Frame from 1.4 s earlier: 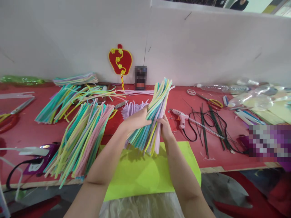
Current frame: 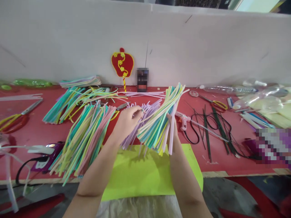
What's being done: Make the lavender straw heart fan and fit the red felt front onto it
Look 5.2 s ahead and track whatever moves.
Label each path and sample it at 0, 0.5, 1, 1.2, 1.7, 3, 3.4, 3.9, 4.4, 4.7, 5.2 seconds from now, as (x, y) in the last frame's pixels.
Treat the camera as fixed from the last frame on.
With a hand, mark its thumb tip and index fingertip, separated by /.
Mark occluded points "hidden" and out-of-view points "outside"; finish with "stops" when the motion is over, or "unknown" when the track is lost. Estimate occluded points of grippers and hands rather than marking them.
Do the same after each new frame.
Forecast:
bundle of mixed pastel pipe cleaners: (163, 119) (167, 112) (158, 127) (156, 127) (157, 127) (152, 121) (150, 121) (150, 124) (149, 123) stops
lavender pipe cleaner: (173, 123) (172, 115) (143, 118) (142, 119) (142, 119) hidden hidden hidden hidden hidden hidden
left hand: (142, 113)/(144, 115) (160, 139)/(163, 127) (132, 122)/(134, 120) (131, 124)/(133, 122) (132, 124)/(132, 123) unknown
right hand: (165, 113)/(163, 110) (164, 113)/(172, 107) (157, 118)/(160, 113) (155, 120)/(161, 112) (155, 119)/(160, 113) (158, 115)/(156, 108) (150, 118)/(157, 106) (156, 123)/(155, 107) (154, 122)/(155, 107) (149, 122)/(155, 106) (146, 125)/(153, 107)

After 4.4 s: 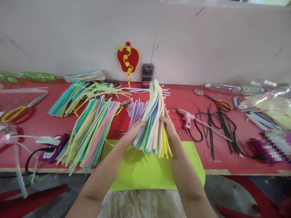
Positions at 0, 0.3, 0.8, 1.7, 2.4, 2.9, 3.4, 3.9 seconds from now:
left hand: (147, 124)/(150, 121) (153, 124)/(155, 121) (155, 133)/(155, 121) (152, 128)/(150, 118) (143, 124)/(148, 122) (145, 124)/(148, 120) (143, 122)/(146, 126) (149, 126)/(150, 118)
right hand: (160, 118)/(160, 103) (155, 117)/(161, 102) (151, 120)/(158, 103) (152, 120)/(160, 101) (158, 119)/(159, 104) (157, 116)/(160, 103) (156, 120)/(160, 103) (151, 120)/(160, 102)

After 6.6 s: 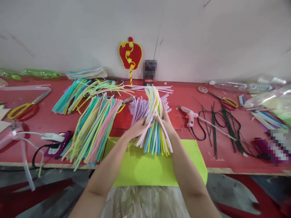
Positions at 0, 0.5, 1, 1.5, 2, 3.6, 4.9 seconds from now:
left hand: (153, 124)/(154, 117) (158, 123)/(158, 114) (149, 121)/(151, 114) (148, 121)/(150, 113) (151, 121)/(151, 116) (151, 124)/(150, 119) (149, 124)/(152, 118)
right hand: (155, 115)/(161, 100) (159, 113)/(167, 99) (158, 115)/(166, 99) (159, 116)/(166, 100) (157, 116)/(167, 99) (162, 112)/(162, 102) (158, 117)/(164, 101)

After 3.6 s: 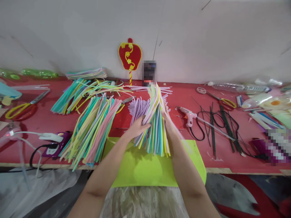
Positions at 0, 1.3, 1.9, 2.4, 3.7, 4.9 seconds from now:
left hand: (150, 124)/(150, 119) (148, 124)/(151, 118) (147, 123)/(150, 116) (154, 127)/(152, 115) (154, 125)/(148, 110) (145, 120)/(149, 114)
right hand: (161, 111)/(161, 102) (158, 117)/(163, 101) (160, 120)/(162, 102) (154, 119)/(162, 100) (152, 118)/(163, 100) (159, 116)/(163, 100)

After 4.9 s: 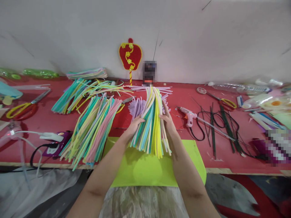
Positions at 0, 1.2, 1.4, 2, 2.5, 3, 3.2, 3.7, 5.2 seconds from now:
left hand: (145, 120)/(149, 114) (145, 121)/(148, 117) (145, 121)/(149, 116) (155, 123)/(151, 109) (152, 121)/(150, 110) (150, 118)/(150, 111) (153, 123)/(152, 112) (148, 122)/(151, 113) (149, 119)/(154, 115)
right hand: (159, 116)/(163, 100) (157, 119)/(161, 100) (155, 119)/(161, 101) (153, 116)/(163, 100) (155, 116)/(162, 100) (154, 116)/(161, 101) (152, 116)/(161, 100) (153, 116)/(159, 101) (154, 117)/(160, 101)

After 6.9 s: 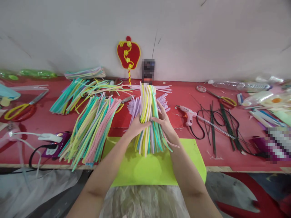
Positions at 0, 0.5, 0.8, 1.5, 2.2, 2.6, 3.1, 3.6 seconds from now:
bundle of mixed pastel pipe cleaners: (149, 120) (149, 121) (147, 123) (146, 124) (144, 122) (140, 119) (99, 93) (89, 119)
left hand: (151, 122)/(148, 114) (146, 119)/(146, 115) (150, 118)/(145, 108) (144, 120)/(146, 115) (145, 119)/(146, 116) (147, 116)/(143, 107) (107, 104)/(97, 87) (98, 113)/(89, 102)
right hand: (153, 117)/(158, 100) (159, 115)/(157, 101) (151, 118)/(156, 101) (154, 116)/(155, 103) (152, 115)/(152, 108) (144, 119)/(142, 110) (148, 119)/(145, 113) (160, 120)/(157, 114)

